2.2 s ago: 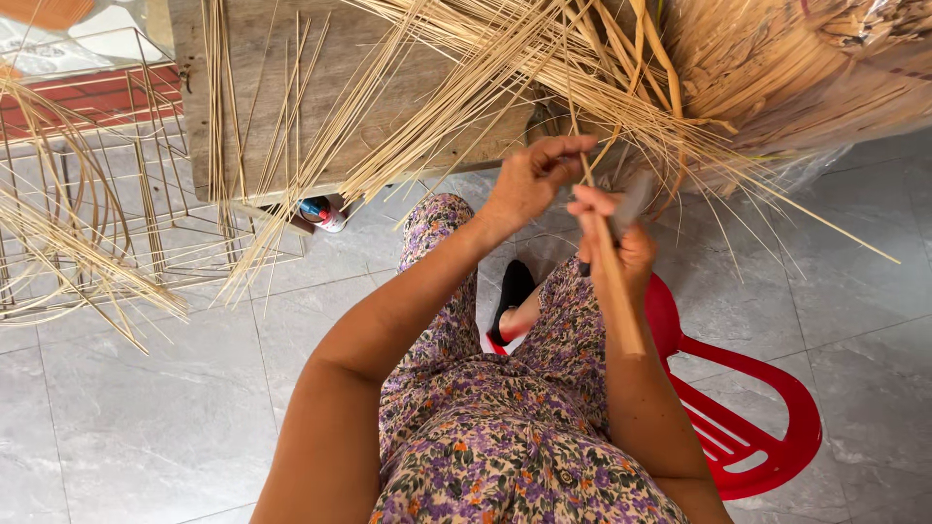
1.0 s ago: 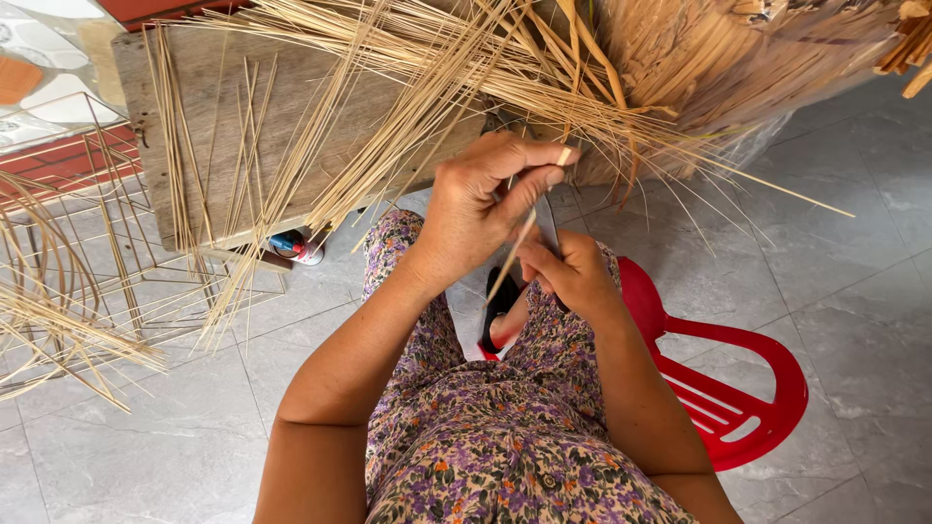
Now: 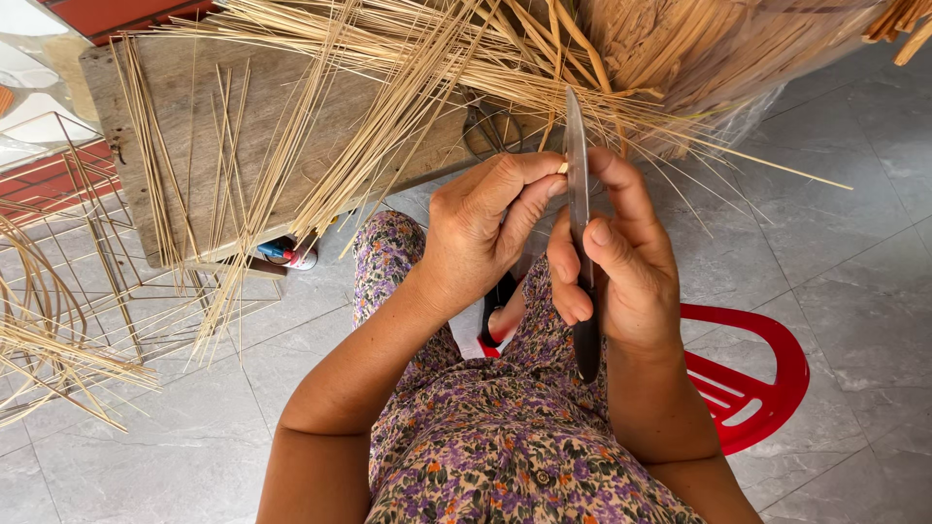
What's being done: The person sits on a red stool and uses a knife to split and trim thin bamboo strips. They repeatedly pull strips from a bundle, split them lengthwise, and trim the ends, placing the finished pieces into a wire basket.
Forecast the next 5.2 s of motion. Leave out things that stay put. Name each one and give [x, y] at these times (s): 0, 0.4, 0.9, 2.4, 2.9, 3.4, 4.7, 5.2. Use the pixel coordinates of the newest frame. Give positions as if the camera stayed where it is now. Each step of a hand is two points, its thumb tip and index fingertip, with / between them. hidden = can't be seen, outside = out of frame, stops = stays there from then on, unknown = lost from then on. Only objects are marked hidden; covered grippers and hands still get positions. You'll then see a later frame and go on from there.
knife with black handle: [581, 233] [583, 234] [578, 243] [571, 289] [567, 278] [584, 246] [559, 293] [535, 240]
thin bamboo strip: [559, 172] [562, 173] [559, 185] [545, 159] [571, 121] [567, 146] hidden [487, 127]
left hand: [559, 183]/[558, 165] [561, 181]/[561, 163] [561, 198]/[560, 171] [580, 161]/[581, 150] [510, 16]/[485, 9] [571, 146]/[568, 132] unknown
right hand: [602, 223]/[588, 150] [604, 226]/[587, 156] [597, 223]/[580, 167] [544, 214]/[530, 194] [547, 208]/[536, 196] [570, 181]/[558, 173] [549, 232]/[537, 232] [509, 230]/[503, 230]

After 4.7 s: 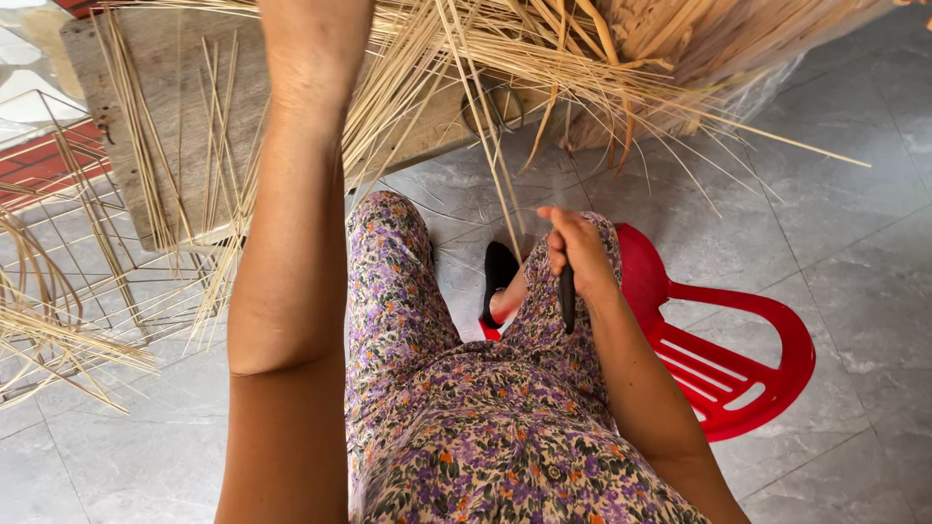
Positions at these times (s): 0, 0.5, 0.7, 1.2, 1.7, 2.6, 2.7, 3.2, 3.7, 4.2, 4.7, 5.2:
knife with black handle: [565, 277] [540, 223] [546, 222] [524, 232] [508, 246] [532, 275] [545, 229] [518, 139] [597, 138] [561, 115] [530, 95] [478, 17]
dark metal scissors: [489, 105] [489, 105] [489, 105] [489, 105] [489, 105] [489, 105] [489, 105] [489, 105] [544, 146] [470, 162] [427, 132] [494, 164]
thin bamboo strip: hidden [492, 104] [514, 86] [477, 104] [397, 132] hidden hidden hidden hidden hidden hidden hidden
thin split bamboo sliver: hidden [474, 121] [434, 132] [429, 133] hidden hidden hidden hidden hidden hidden hidden hidden
right hand: [555, 214]/[542, 214] [514, 213]/[508, 212] [521, 210]/[512, 206] [498, 221]/[491, 217] [487, 231]/[478, 222] [516, 262]/[508, 259] [528, 223]/[522, 221] [502, 155]/[518, 139] [569, 148]/[567, 140] [496, 210]/[504, 184] [523, 101]/[538, 53] outside

